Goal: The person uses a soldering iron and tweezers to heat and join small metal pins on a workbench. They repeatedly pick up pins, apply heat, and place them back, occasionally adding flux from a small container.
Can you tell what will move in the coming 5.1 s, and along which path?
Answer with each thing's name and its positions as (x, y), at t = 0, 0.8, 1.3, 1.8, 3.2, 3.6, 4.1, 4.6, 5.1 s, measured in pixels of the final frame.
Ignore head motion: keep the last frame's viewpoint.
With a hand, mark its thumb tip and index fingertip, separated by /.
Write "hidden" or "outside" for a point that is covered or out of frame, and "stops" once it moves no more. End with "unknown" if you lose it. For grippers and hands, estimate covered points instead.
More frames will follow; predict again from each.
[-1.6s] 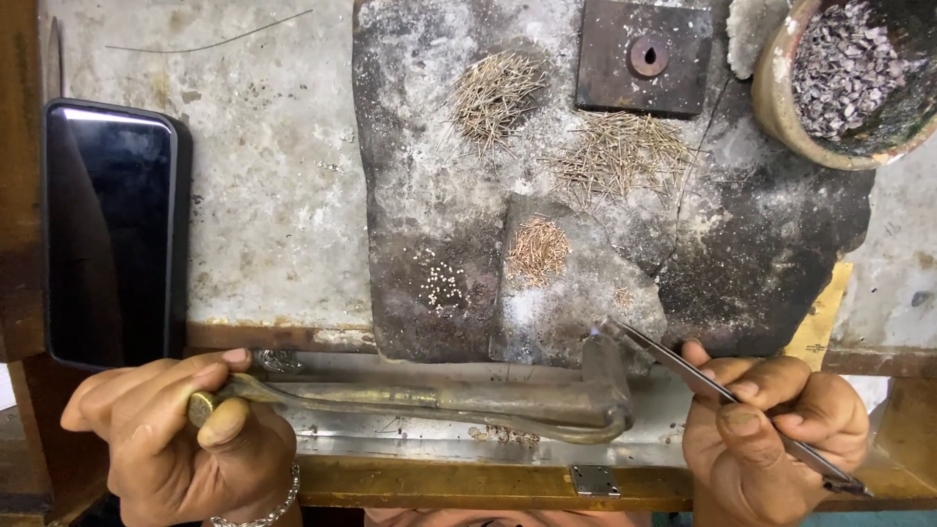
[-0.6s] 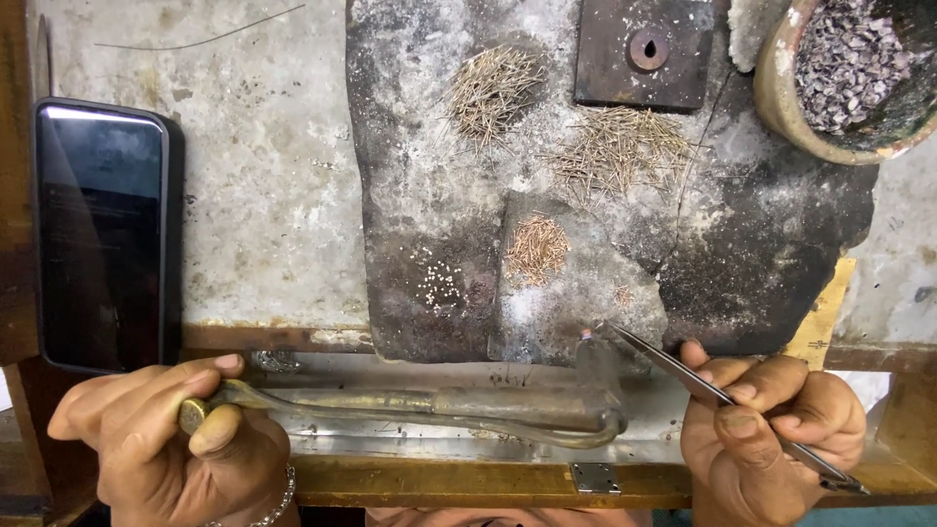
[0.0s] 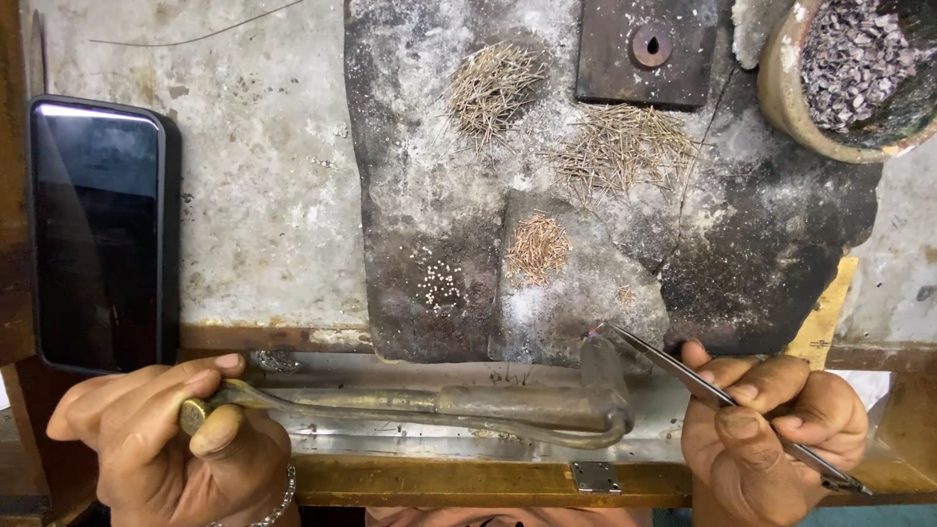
brass soldering torch: (419, 403) (419, 400) (422, 402) (398, 396) (374, 351) (376, 351) (365, 359) (359, 347) (361, 336)
steel tweezers: (736, 407) (736, 406) (739, 405) (739, 405) (821, 456) (867, 341) (858, 348) (861, 364) (872, 396)
left hand: (194, 405)/(209, 375) (195, 402)/(210, 374) (203, 410)/(210, 374) (183, 418)/(186, 384) (174, 410)/(170, 378) (169, 403)/(171, 378) (146, 406)/(151, 379) (143, 412)/(152, 381) (150, 401)/(153, 375)
right hand: (741, 421)/(786, 432) (747, 426)/(790, 429) (748, 423)/(788, 426) (747, 421)/(788, 428) (799, 453)/(886, 484) (775, 309)/(882, 344) (760, 304)/(830, 334) (792, 343)/(848, 402) (793, 398)/(875, 398)

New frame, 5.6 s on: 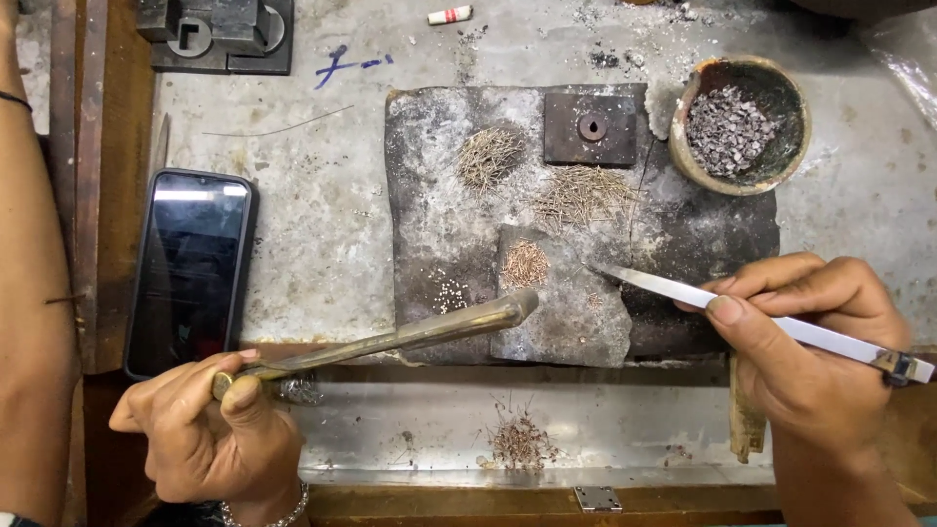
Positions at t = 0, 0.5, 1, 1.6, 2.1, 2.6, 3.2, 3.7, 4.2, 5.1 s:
brass soldering torch: (388, 341) (389, 345) (417, 362) (440, 375) (438, 377) stops
steel tweezers: (764, 321) (772, 324) (749, 380) (720, 390) stops
left hand: (236, 377)/(229, 370) (236, 379)/(230, 371) (273, 380)/(268, 367) (304, 385)/(293, 369) (301, 390)/(287, 370) stops
right hand: (720, 306)/(774, 312) (723, 322)/(788, 318) (736, 386)/(782, 381) (719, 397)/(760, 396) (716, 399)/(754, 393) (720, 395)/(756, 389) stops

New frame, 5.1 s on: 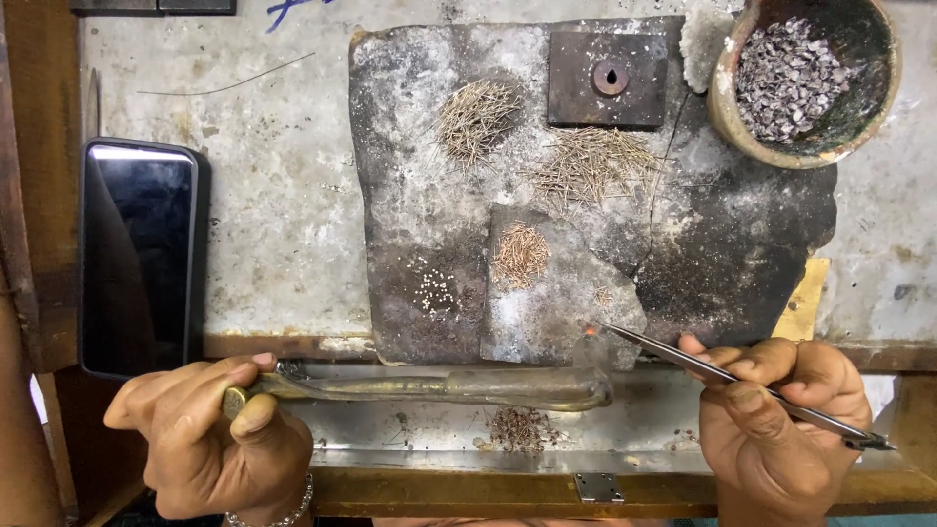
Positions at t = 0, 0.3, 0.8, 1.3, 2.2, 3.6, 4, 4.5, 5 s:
brass soldering torch: (425, 386) (422, 387) (398, 375) (373, 344) (369, 340) (342, 341) (340, 337) (343, 336) (348, 340)
steel tweezers: (747, 386) (749, 387) (744, 385) (723, 463) (583, 491) (752, 454) (767, 333) (747, 313) (779, 325)
left hand: (253, 414)/(249, 378) (252, 412)/(245, 378) (223, 405)/(220, 381) (204, 400)/(193, 374) (190, 406)/(189, 380) (143, 411)/(158, 391) (147, 403)/(155, 385) (150, 401)/(160, 383) (158, 405)/(164, 383)
right hand: (750, 398)/(791, 395) (749, 396)/(791, 392) (749, 394)/(791, 391) (696, 466)/(744, 475) (546, 473)/(558, 474) (693, 430)/(771, 453) (698, 296)/(770, 322) (675, 273)/(740, 302) (691, 286)/(776, 314)

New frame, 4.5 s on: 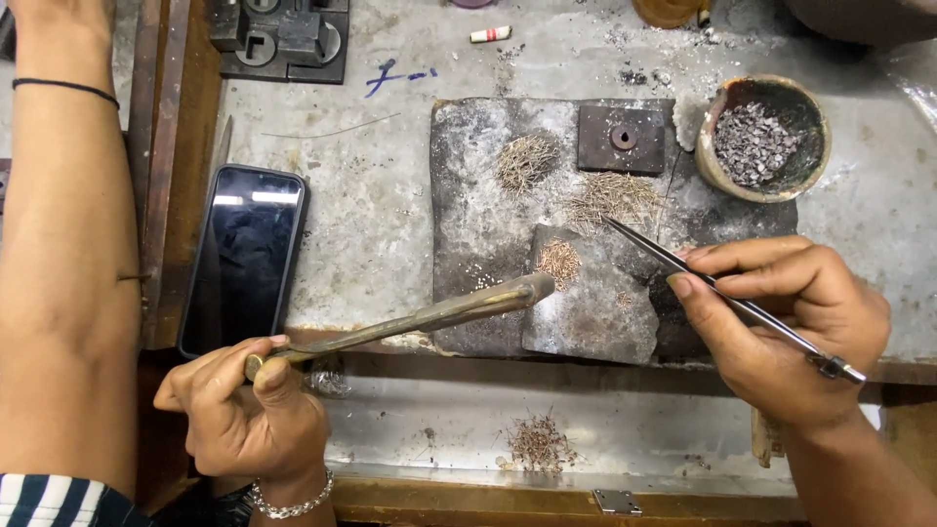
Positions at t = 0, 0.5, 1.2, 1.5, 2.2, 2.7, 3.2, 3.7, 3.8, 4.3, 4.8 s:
brass soldering torch: (410, 322) (413, 326) (416, 336) (420, 339) (409, 338) (405, 339) (405, 339) (407, 337) (409, 336) (415, 328) (415, 338)
steel tweezers: (733, 300) (758, 307) (757, 297) (800, 364) (901, 237) (919, 205) (918, 197) (919, 204) (920, 204) (844, 315) (804, 332)
left hand: (267, 355)/(263, 351) (273, 359)/(265, 351) (278, 361)/(271, 353) (280, 360)/(274, 355) (280, 362)/(266, 354) (275, 359)/(269, 352) (274, 361)/(266, 352) (277, 364)/(268, 353) (278, 364)/(269, 354) (274, 354)/(268, 350) (293, 370)/(285, 361)
right hand: (677, 274)/(728, 291) (690, 283)/(755, 298) (701, 276)/(760, 284) (740, 357)/(804, 354) (884, 237)/(912, 218) (880, 177)/outside (877, 172)/outside (884, 176)/outside (891, 177)/outside (791, 293)/(843, 277) (727, 329)/(795, 303)

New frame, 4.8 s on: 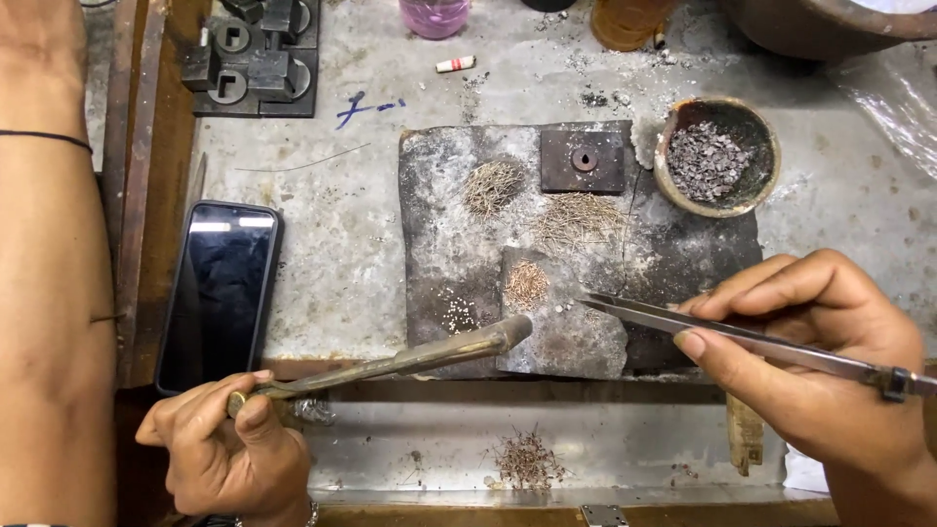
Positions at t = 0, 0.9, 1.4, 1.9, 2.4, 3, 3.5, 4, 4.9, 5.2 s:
brass soldering torch: (391, 365) (385, 363) (384, 363) (386, 365) (393, 365) (394, 369) (396, 368) (396, 369) (413, 394) (416, 399)
steel tweezers: (761, 344) (874, 198) (871, 196) (866, 202) (767, 384) (726, 413) (690, 420) (674, 425) stops
left hand: (266, 404)/(260, 395) (252, 396)/(244, 387) (249, 399)/(244, 388) (250, 399)/(244, 390) (254, 391)/(247, 389) (249, 396)/(246, 391) (258, 394)/(253, 389) (260, 393)/(256, 390) (276, 405)/(268, 392) (279, 407)/(270, 395)
right hand: (691, 343)/(751, 317) (834, 177)/(912, 154) (818, 168)/(901, 152) (833, 184)/(918, 159) (704, 377)/(772, 352) (668, 395)/(728, 374) (642, 418)/(697, 407) (654, 432)/(698, 428) (658, 440)/(704, 420) (661, 442)/(709, 422)

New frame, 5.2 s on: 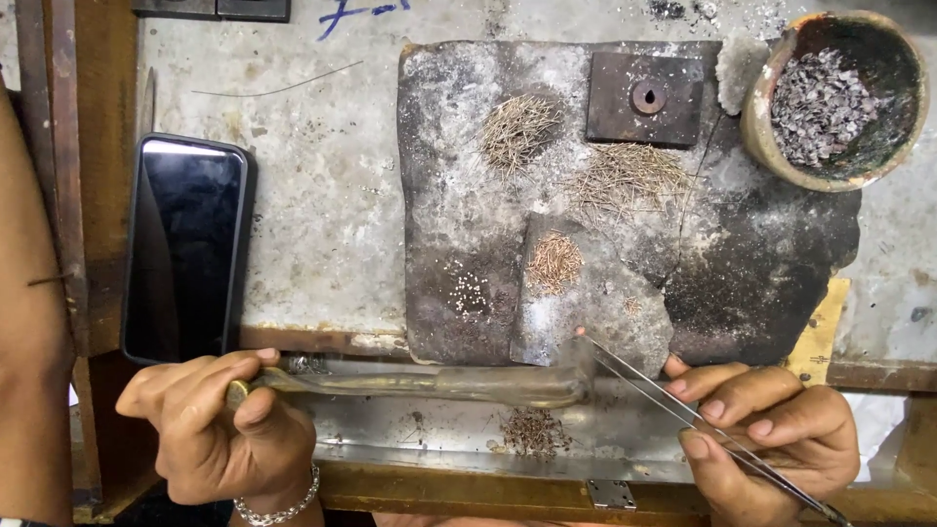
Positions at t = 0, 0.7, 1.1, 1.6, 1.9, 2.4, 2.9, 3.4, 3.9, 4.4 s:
brass soldering torch: (417, 385) (411, 384) (405, 381) (388, 389) (388, 389) (392, 386) (397, 375) (428, 365) (404, 380) (411, 390)
steel tweezers: (713, 432) (711, 429) (712, 431) (743, 434) (739, 440) (724, 453) (719, 456) (696, 464) (729, 424) (726, 429)
left hand: (251, 400)/(246, 375) (246, 401)/(243, 374) (239, 400)/(234, 378) (216, 406)/(217, 373) (216, 409)/(216, 379) (220, 409)/(222, 381) (227, 402)/(226, 381) (266, 388)/(256, 370) (239, 402)/(235, 371) (239, 406)/(238, 377)
right hand: (697, 447)/(763, 436) (694, 444)/(759, 437) (696, 447)/(765, 440) (738, 454)/(820, 473) (723, 461)/(806, 481) (712, 482)/(803, 513) (703, 470)/(788, 518) outside/(753, 525) (723, 438)/(772, 456) (719, 442)/(762, 454)

